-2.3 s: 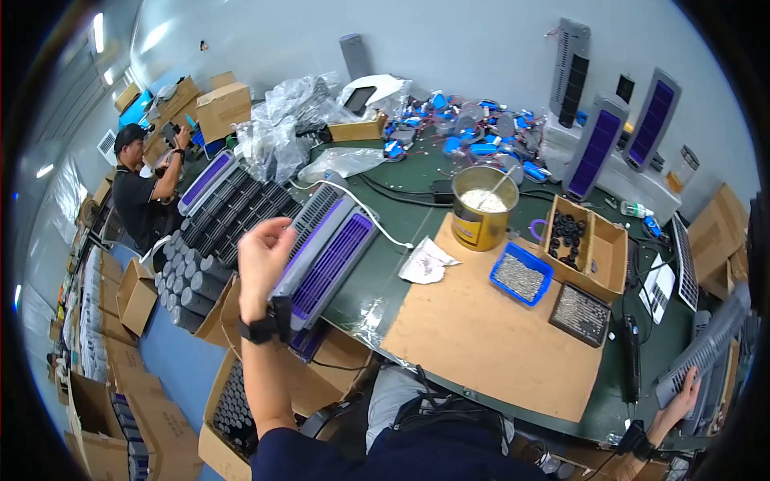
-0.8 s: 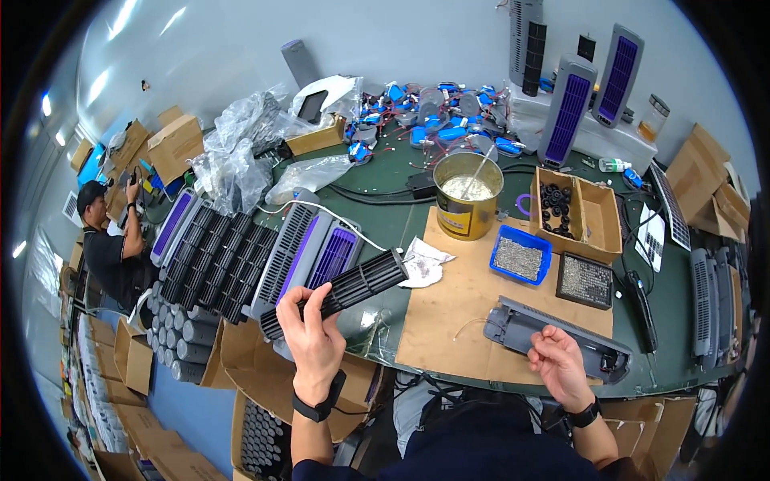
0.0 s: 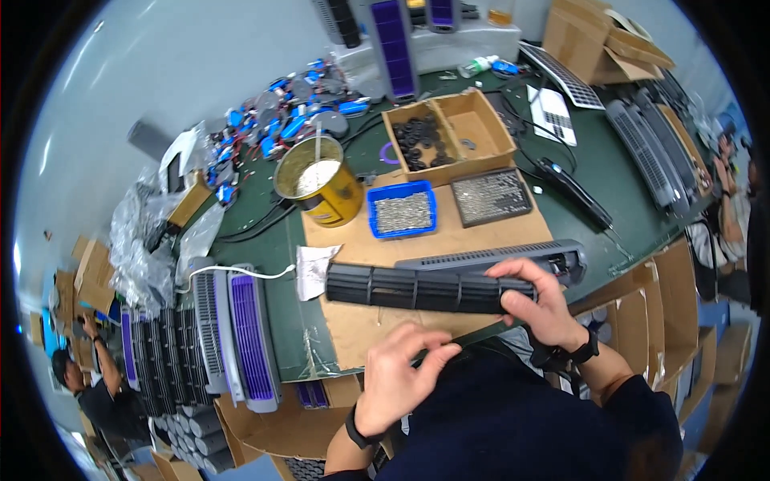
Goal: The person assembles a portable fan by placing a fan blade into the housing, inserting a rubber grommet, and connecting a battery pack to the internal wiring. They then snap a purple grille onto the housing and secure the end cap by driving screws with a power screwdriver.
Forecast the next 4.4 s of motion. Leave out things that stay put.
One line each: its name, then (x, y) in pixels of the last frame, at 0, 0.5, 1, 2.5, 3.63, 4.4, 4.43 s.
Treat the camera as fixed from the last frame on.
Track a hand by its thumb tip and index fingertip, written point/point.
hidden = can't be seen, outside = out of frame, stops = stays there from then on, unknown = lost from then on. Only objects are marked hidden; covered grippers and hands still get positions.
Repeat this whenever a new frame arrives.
gray plastic fan housing: (493, 263) (489, 273) (442, 312) (449, 317) (436, 311) stops
black cylindrical fan blade: (428, 290) (436, 317) (419, 329) (442, 316) (416, 314) stops
left hand: (454, 355)/(443, 336) (470, 332)/(484, 289) (445, 334)/(440, 302) (450, 334)/(451, 300) (340, 318)/(326, 320) (349, 302)/(341, 317) (349, 302)/(341, 317)
right hand: (501, 296)/(490, 274) (562, 261)/(558, 249) (498, 289)/(495, 253) (506, 327)/(493, 277) (507, 264)/(489, 273) (511, 265)/(494, 281) (511, 264)/(494, 281)

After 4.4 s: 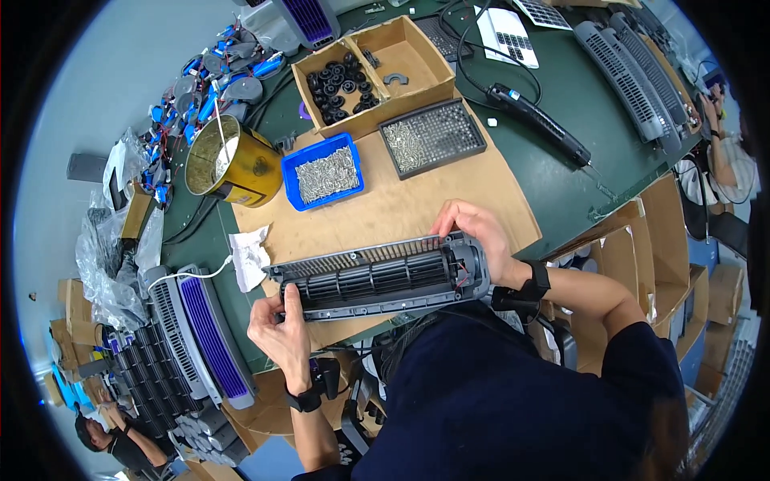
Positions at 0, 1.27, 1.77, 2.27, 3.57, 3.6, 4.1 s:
gray plastic fan housing: (380, 278) (385, 269) (371, 302) (386, 277) (351, 300) stops
black cylindrical fan blade: (368, 280) (386, 261) (384, 266) stops
black rubber grommet: hidden hidden hidden (304, 302) (316, 289) (319, 287) (324, 286)
left hand: (288, 286)/(286, 301) (388, 303)/(377, 288) (342, 295)/(334, 275) (301, 307)/(294, 291) (317, 299)/(307, 283) (320, 299)/(311, 283) (323, 295)/(316, 282)
right hand: (461, 218)/(444, 238) (349, 113)/(339, 107) (356, 313)/(332, 297) (411, 282)/(402, 252) stops

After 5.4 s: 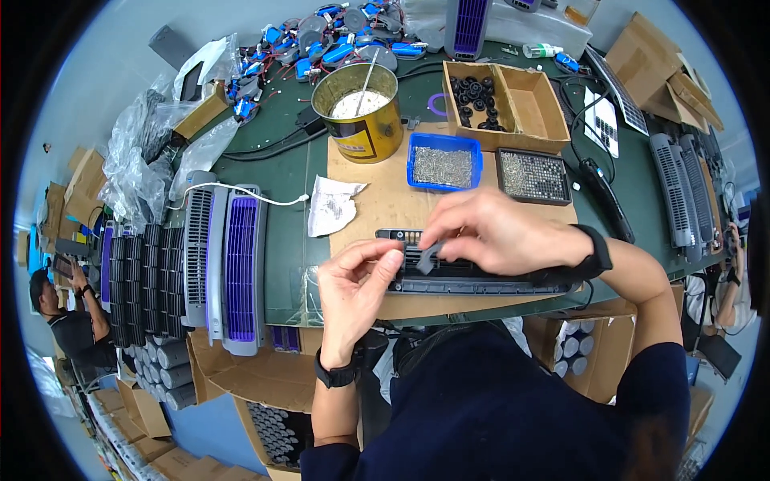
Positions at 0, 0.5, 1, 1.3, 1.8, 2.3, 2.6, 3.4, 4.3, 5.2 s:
gray plastic fan housing: (479, 269) (479, 269) (479, 269) (479, 269) (501, 268) (504, 261) stops
small gray curved bracket: (428, 257) (395, 257) (396, 261) (396, 260) (427, 257) (438, 252) stops
left hand: (392, 252)/(391, 242) (390, 271)/(387, 257) (392, 260)/(387, 249) (389, 256)/(381, 242) (419, 246)/(404, 217) (427, 173)/(425, 161) (431, 173)/(428, 165) (401, 240)/(407, 234) (423, 258)/(432, 252) (424, 261)/(433, 252)
right hand: (451, 249)/(433, 240) (441, 283)/(416, 238) (469, 295)/(425, 230) (469, 294)/(424, 230) (490, 281)/(456, 222) (452, 168)/(457, 166) (457, 173)/(456, 168) (445, 212)/(434, 214) (432, 245)/(422, 235) (431, 238)/(415, 224)

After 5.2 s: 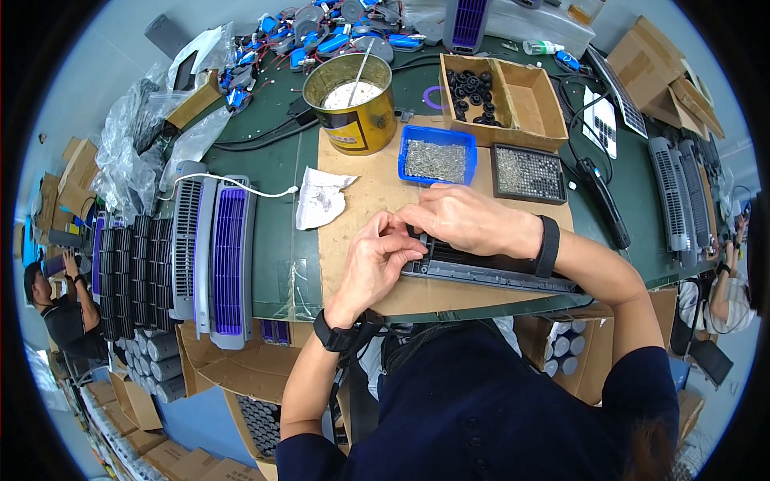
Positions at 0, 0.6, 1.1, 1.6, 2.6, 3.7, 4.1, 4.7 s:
gray plastic fan housing: (493, 260) (505, 260) (505, 262) (504, 265) (498, 270) (510, 259) (504, 261) (507, 265)
black corded power screwdriver: (604, 202) (604, 202) (662, 188) (526, 171) (505, 192) (521, 205) (508, 233) (524, 233)
left hand: (415, 255)/(424, 247) (437, 258)/(412, 210) (429, 256)/(410, 219) (444, 253)/(425, 216) (448, 257)/(428, 220) (480, 294)/(430, 213) (477, 297)/(456, 249) (476, 300)/(454, 246)
right hand: (423, 232)/(407, 218) (606, 187)/(611, 168) (658, 187)/(656, 144) (619, 195)/(499, 135) (577, 229)/(481, 159) (623, 229)/(510, 169) (570, 250)/(491, 206) (523, 263)/(493, 207)

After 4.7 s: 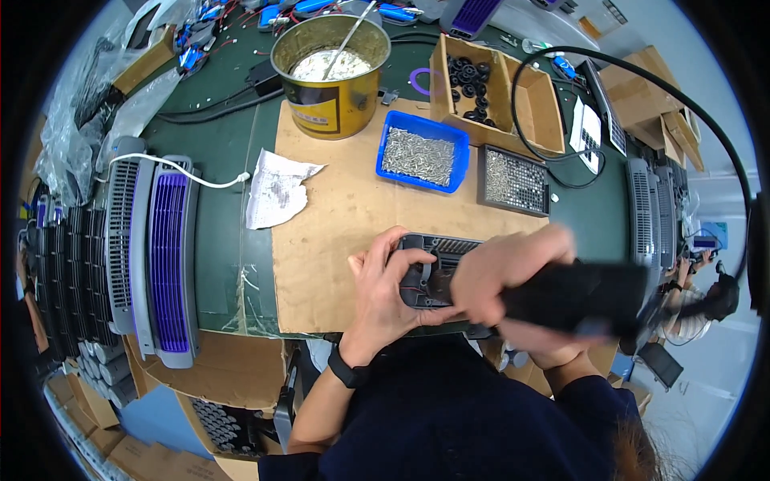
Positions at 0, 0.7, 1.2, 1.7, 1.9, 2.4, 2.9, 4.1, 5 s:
gray plastic fan housing: (481, 278) (494, 274) (472, 276) (478, 270) (475, 274) (470, 275) (466, 272) (457, 270) (512, 287)
black corded power screwdriver: (553, 297) (585, 228) (590, 241) stops
blue battery pack on gray end cap: hidden hidden hidden hidden hidden hidden hidden (304, 16) (438, 272)
left hand: (447, 314)/(429, 258) (435, 308)/(402, 217) (293, 325)/(230, 170) (409, 303)/(399, 215) (416, 316)/(399, 218) (417, 313)/(399, 218) (319, 220)/(293, 125) (301, 24)/(300, 28) (363, 242)/(394, 218)
right hand: (561, 346)/(514, 251) (584, 240)/(597, 215) (541, 261)/(541, 257) (535, 246)/(533, 247) (536, 248)/(536, 248) (538, 247)/(537, 247) (533, 247)/(533, 247) (524, 247)/(525, 249) (473, 287)/(474, 213)

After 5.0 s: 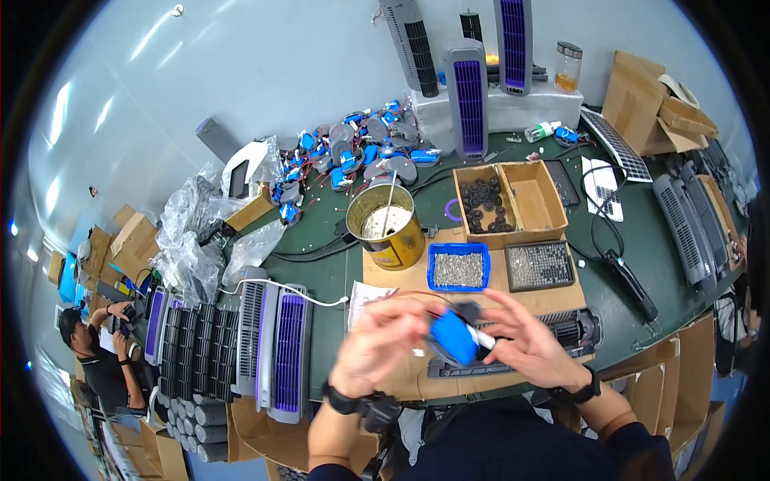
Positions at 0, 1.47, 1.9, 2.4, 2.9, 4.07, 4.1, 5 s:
blue battery pack on gray end cap: (455, 337) (442, 329) (453, 336) (450, 329) (455, 330) (463, 330) (464, 331) (477, 339)
left hand: (400, 320)/(414, 307) (411, 335)/(426, 309) (421, 325)/(451, 305) (437, 337)/(443, 299) (467, 347)/(443, 302) (467, 339)/(450, 308) (469, 339)/(450, 308) (485, 360)/(460, 304)
right hand: (492, 347)/(487, 298) (459, 375)/(453, 366) (473, 360)/(469, 347) (479, 348)/(478, 342) (485, 358)/(481, 339) (497, 360)/(486, 354) (497, 360)/(486, 354) (500, 356)/(499, 352)

